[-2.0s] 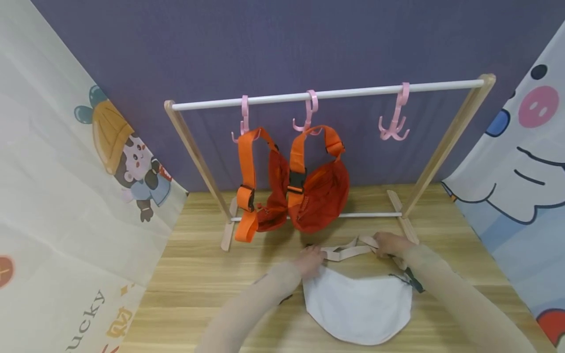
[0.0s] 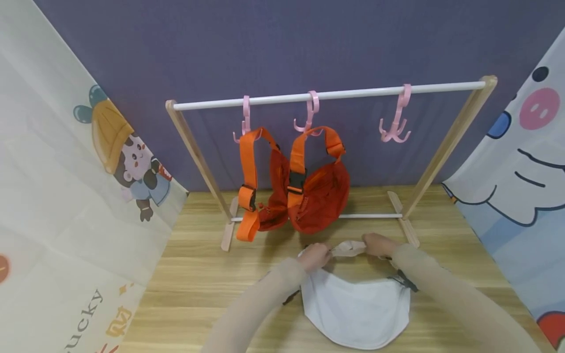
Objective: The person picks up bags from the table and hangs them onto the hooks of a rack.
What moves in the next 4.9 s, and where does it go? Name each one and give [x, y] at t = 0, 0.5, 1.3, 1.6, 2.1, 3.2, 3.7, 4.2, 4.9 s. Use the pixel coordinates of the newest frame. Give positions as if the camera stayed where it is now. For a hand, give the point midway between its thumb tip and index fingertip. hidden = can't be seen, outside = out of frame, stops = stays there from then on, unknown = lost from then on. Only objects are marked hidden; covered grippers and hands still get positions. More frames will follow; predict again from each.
white waist bag with beige strap: [356, 309] [354, 312] [347, 314] [345, 316] [345, 317] [348, 315] [350, 301] [355, 272] [365, 253]
left hand: [335, 259] [333, 255] [336, 255] [339, 254] [337, 251] [343, 251] [347, 245] [355, 230] [363, 202]
right hand: [371, 252] [364, 251] [357, 249] [357, 247] [358, 244] [368, 240] [379, 231] [388, 212] [403, 182]

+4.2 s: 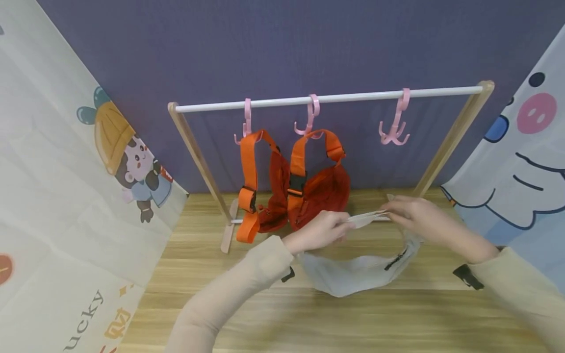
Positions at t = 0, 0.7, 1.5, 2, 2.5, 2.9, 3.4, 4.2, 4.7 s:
white waist bag with beige strap: [355, 275] [364, 255] [377, 229] [378, 212] stops
left hand: [355, 232] [363, 205] [377, 164] [376, 143] [370, 136] [367, 135] [368, 137] [368, 128] [369, 135]
right hand: [388, 214] [402, 185] [425, 144] [428, 127] [421, 120] [419, 122] [418, 125] [420, 123] [418, 131]

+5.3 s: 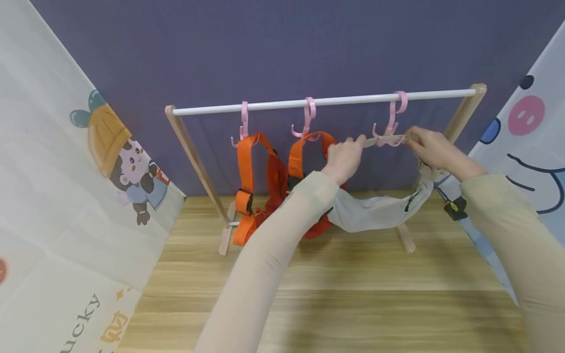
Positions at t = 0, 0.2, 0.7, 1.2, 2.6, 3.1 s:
left hand: [365, 146] [366, 149] [367, 156] [364, 158] [350, 174] unknown
right hand: [410, 138] [409, 140] [408, 144] [411, 144] [414, 149] unknown

